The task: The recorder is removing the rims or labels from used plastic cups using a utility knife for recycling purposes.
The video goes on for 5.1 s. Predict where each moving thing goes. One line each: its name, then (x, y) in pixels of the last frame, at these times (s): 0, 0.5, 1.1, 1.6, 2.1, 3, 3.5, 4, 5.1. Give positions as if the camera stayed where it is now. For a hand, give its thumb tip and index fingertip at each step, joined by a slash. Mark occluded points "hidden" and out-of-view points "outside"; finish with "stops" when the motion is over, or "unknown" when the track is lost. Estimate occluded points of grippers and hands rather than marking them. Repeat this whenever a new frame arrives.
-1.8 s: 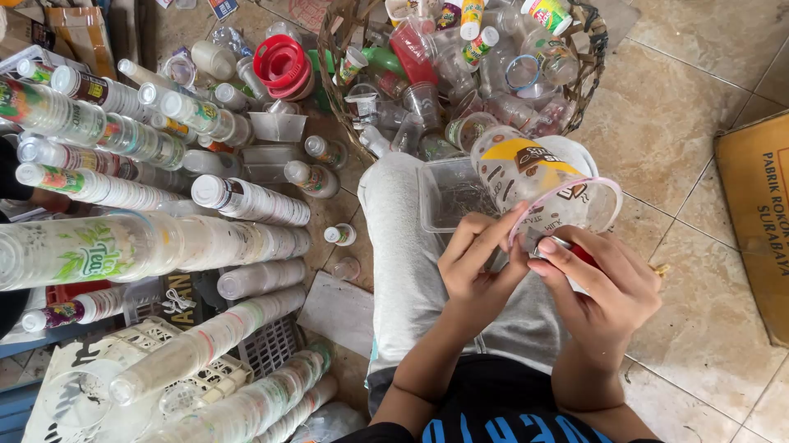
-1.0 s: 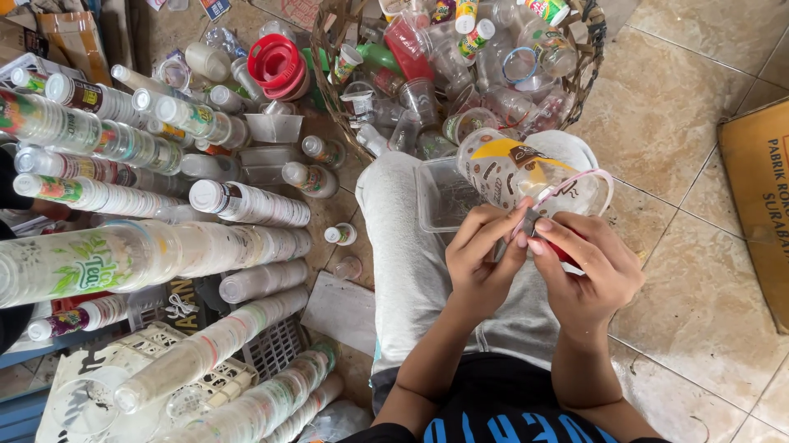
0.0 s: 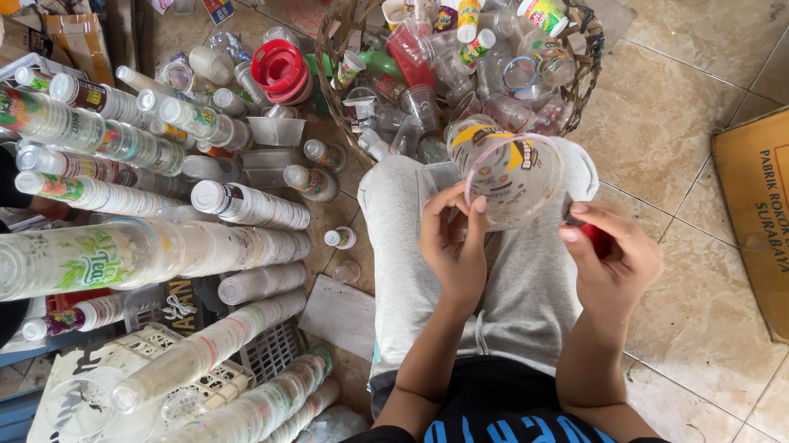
clear plastic cup with yellow and brown label: (503, 170) (480, 160) (502, 196) (543, 151) (536, 160) (505, 174) (487, 173) (414, 183) (406, 192)
red utility knife: (592, 234) (584, 227) (587, 225) (596, 230) (586, 240) (581, 226) (570, 224) (512, 227) (501, 238)
left hand: (483, 202)/(467, 186) (455, 203)/(429, 188) (472, 199)/(470, 177) (493, 204)/(479, 174) (481, 198)/(470, 174) (430, 189)/(441, 156) (469, 192)/(450, 152) (375, 180)/(409, 150) (376, 209)/(393, 155)
right hand: (560, 230)/(581, 213) (549, 217)/(569, 206) (542, 209)/(556, 200) (557, 198)/(572, 204) (533, 211)/(556, 215) (536, 208)/(553, 209) (524, 219)/(551, 212) (492, 221)/(505, 201) (470, 235)/(487, 237)

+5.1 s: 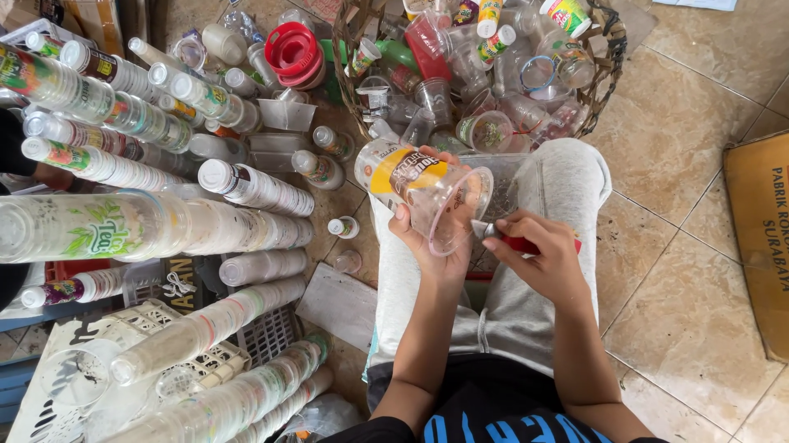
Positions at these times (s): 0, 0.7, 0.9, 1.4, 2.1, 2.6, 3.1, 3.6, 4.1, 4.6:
clear plastic cup with yellow and brown label: (423, 188) (424, 192) (422, 192) (421, 196) (438, 195) (444, 193) (443, 191) (437, 186) (407, 203) (411, 198)
red utility knife: (518, 241) (516, 240) (515, 239) (518, 235) (532, 230) (536, 229) (536, 227) (522, 231) (496, 236) (498, 233)
left hand: (393, 204)/(412, 149) (401, 212)/(409, 152) (399, 206)/(409, 154) (404, 212)/(394, 161) (416, 205)/(425, 154) (426, 202)/(432, 159) (414, 211)/(429, 148) (405, 213)/(418, 136) (364, 224)/(390, 163) (368, 209)/(394, 166)
right hand: (485, 235)/(503, 239) (487, 233)/(499, 234) (487, 232)/(501, 231) (487, 225)/(501, 229) (500, 219)/(516, 222) (505, 214)/(519, 221) (513, 231)/(527, 224) (508, 232)/(511, 236) (480, 237)/(485, 234) (480, 230)/(483, 227)

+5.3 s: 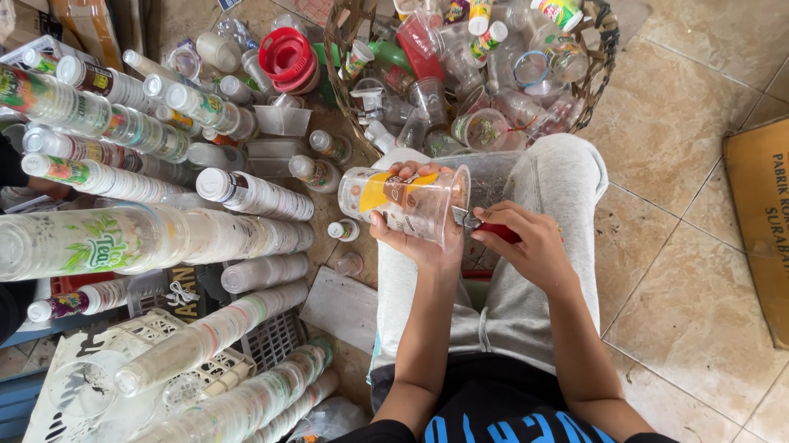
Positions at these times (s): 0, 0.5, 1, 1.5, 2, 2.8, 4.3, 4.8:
clear plastic cup with yellow and brown label: (406, 201) (407, 195) (400, 210) (402, 202) (393, 206) (406, 206) (414, 194) (423, 183)
red utility knife: (494, 229) (492, 228) (522, 214) (516, 216) (503, 233) (505, 239) (534, 201) (548, 198)
left hand: (368, 214)/(391, 171) (365, 205)/(391, 168) (353, 220)/(376, 179) (363, 219)/(386, 172) (351, 227)/(373, 174) (360, 224)/(388, 171) (361, 191)/(398, 151) (369, 178)/(426, 141)
right hand: (475, 230)/(477, 219) (472, 230)/(464, 212) (543, 165)/(516, 174) (501, 199)/(493, 179) (481, 240)/(479, 211) (487, 239)/(474, 221) (510, 197)/(521, 188) (522, 191)/(531, 186)

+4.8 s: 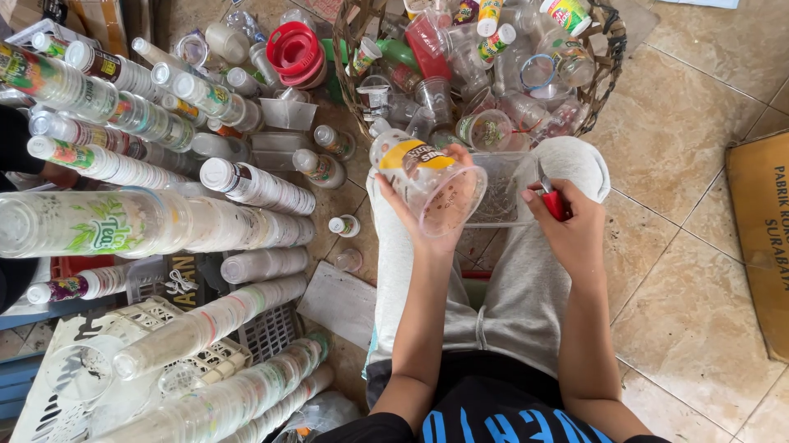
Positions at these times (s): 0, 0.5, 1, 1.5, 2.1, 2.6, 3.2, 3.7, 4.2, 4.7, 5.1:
clear plastic cup with yellow and brown label: (428, 182) (462, 165) (484, 169) (512, 138) (512, 139) (502, 141) (330, 248) (313, 251) (303, 265) (227, 306) (108, 349)
red utility knife: (552, 201) (559, 219) (545, 220) (593, 193) (592, 204) (582, 200) (391, 264) (365, 277) (371, 285) (387, 276) (386, 270)
left hand: (374, 175)/(432, 140) (408, 164)/(465, 139) (435, 178)/(459, 158) (480, 184)/(460, 154) (477, 185)/(468, 160) (469, 192)/(464, 169) (349, 286)/(322, 257) (337, 283)/(314, 258) (339, 296)/(295, 272) (273, 309)/(202, 321) (162, 319)/(90, 373)
right hand: (527, 193)/(535, 188) (532, 198)/(530, 181) (524, 204)/(527, 196) (555, 174)/(574, 167) (562, 180)/(570, 174) (553, 183)/(562, 174) (376, 255)/(371, 268) (346, 278)/(343, 279) (343, 291)/(344, 287) (354, 282)/(360, 278) (362, 279)/(363, 276)

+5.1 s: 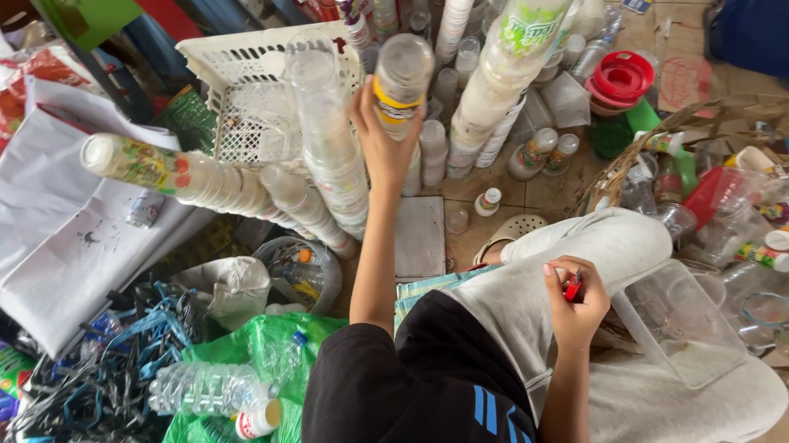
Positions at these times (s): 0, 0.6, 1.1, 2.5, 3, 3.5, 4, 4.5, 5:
clear plastic cup with yellow and brown label: (399, 86) (422, 56) outside (664, 36) stops
red utility knife: (573, 288) (591, 289) (600, 301) outside outside outside outside outside outside
clear plastic cup with green leaf print: hidden hidden hidden (735, 320) (735, 320) (735, 320) (735, 320) (706, 327) outside
left hand: (420, 113)/(371, 81) (427, 89)/(381, 56) (570, 4)/outside (685, 295)/(700, 287) (712, 338)/(749, 314) (737, 332)/(760, 315) (719, 302)/(730, 292) (686, 316)/(694, 306) (759, 280)/(768, 281)
right hand: (545, 269)/(552, 270) (564, 272)/(571, 269) (584, 274)/(588, 274) outside outside outside outside outside outside

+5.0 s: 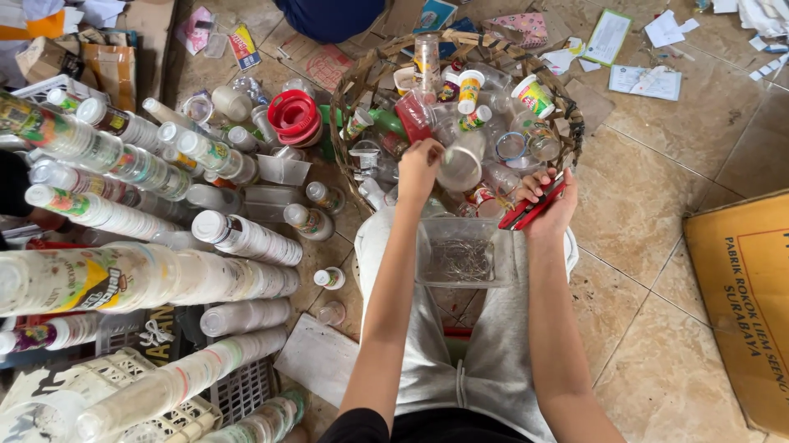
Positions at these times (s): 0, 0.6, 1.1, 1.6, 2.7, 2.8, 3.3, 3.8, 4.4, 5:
red utility knife: (535, 203) (534, 229) (531, 249) (511, 257) (496, 287) (492, 291) (502, 290) (488, 298) (499, 285) (486, 283)
clear plastic cup with green leaf print: (461, 162) (470, 157) (472, 187) (442, 232) (429, 259) (424, 260) (420, 255) (410, 272) (420, 277) (411, 265)
left hand: (439, 156)/(441, 152) (460, 205)/(461, 214) (464, 230)/(461, 241) (483, 252)/(391, 211) (483, 301)/(415, 226) (473, 293)/(400, 215) (450, 279)/(405, 225) (464, 291)/(426, 259) (470, 287)/(402, 244) (451, 277)/(410, 246)
right hand: (571, 168)/(557, 169) (533, 209)/(528, 199) (508, 229)/(524, 217) (481, 248)/(498, 241) (494, 293)/(485, 293) (487, 300)/(483, 300) (488, 296)/(491, 294) (475, 303)/(484, 303) (489, 288)/(503, 306) (480, 284)/(493, 306)

